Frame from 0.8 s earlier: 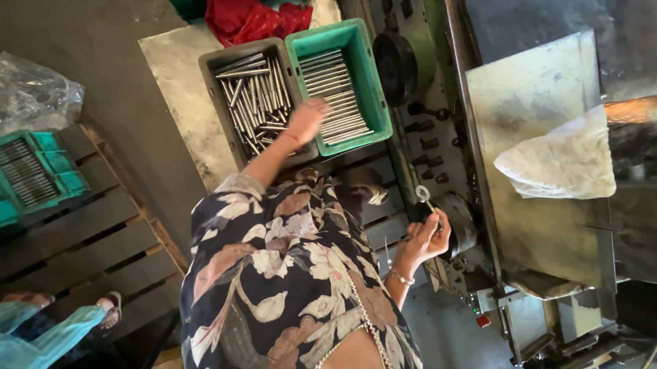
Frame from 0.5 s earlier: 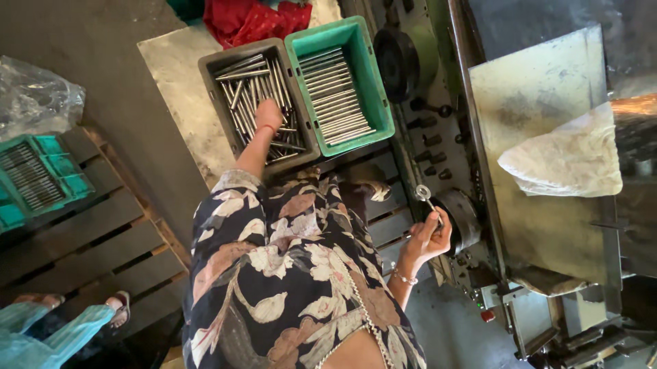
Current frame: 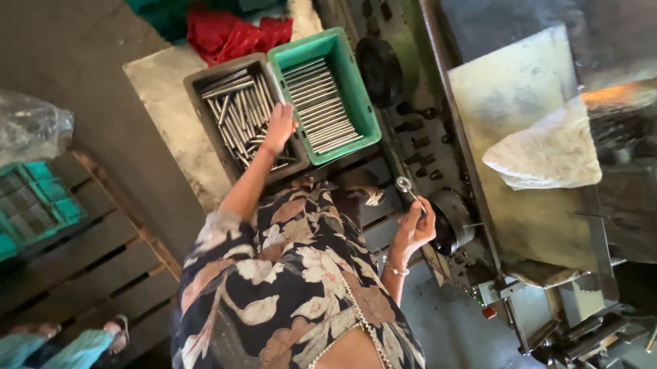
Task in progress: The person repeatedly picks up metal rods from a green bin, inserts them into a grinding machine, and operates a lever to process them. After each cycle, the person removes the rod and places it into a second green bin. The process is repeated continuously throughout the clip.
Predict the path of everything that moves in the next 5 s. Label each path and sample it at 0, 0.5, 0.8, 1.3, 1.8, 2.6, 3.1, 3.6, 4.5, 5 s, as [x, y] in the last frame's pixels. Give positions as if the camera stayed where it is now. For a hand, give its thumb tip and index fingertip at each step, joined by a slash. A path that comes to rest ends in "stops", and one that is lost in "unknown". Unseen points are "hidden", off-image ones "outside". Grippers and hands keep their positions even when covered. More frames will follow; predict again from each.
ring-shaped metal clamp: [403, 184] [412, 150] [420, 159] [405, 196] [423, 175] [475, 198] [538, 195] [637, 195] hidden hidden
small metal tightening key: [415, 199] [424, 166] [428, 180] [413, 197] [429, 198] [469, 233] [531, 231] [629, 234] hidden hidden
steel rod: hidden [360, 170] [382, 187] [381, 192] [379, 197] hidden hidden [571, 201] [626, 125] [636, 118]
long metal machine lever: hidden outside outside outside outside outside outside outside [654, 293] [639, 293]
left hand: [297, 98]/[300, 101] [376, 135]/[383, 131] [411, 170]/[420, 153] [409, 211]/[417, 195] [432, 190]/[425, 185] [482, 218]/[475, 210] [546, 216]/[536, 207] [642, 212]/[631, 209] outside outside
right hand: [418, 201]/[418, 197] [429, 173]/[427, 165] [431, 187]/[431, 178] [426, 197]/[410, 206] [429, 198]/[436, 197] [460, 237]/[447, 230] [523, 239]/[502, 239] [624, 227]/[611, 243] outside/[653, 333] outside/[633, 334]

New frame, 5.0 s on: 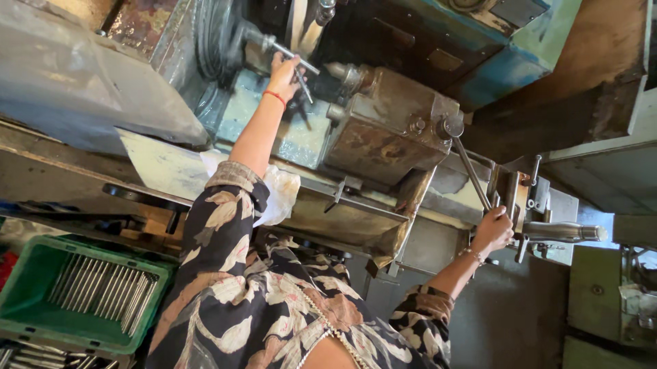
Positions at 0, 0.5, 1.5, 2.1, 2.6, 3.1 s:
ring-shaped metal clamp: hidden hidden [257, 70] [271, 44] stops
steel rod: [303, 85] [311, 64] [291, 78] [294, 55] stops
steel rod: [294, 56] [317, 62] [299, 95] [283, 55] [283, 55] [286, 64]
ring-shaped metal clamp: [268, 43] [288, 31] [254, 81] [255, 48] stops
left hand: [304, 49]/[293, 39] [324, 45]/[306, 30] [274, 51]/[261, 54] [292, 36]/[269, 32] [291, 35]/[267, 27] [285, 25]/[267, 26]
right hand: [506, 203]/[497, 214] [519, 194]/[512, 202] [515, 198]/[507, 205] [520, 196]/[505, 206] [505, 208]/[497, 218] [456, 251]/[449, 258]

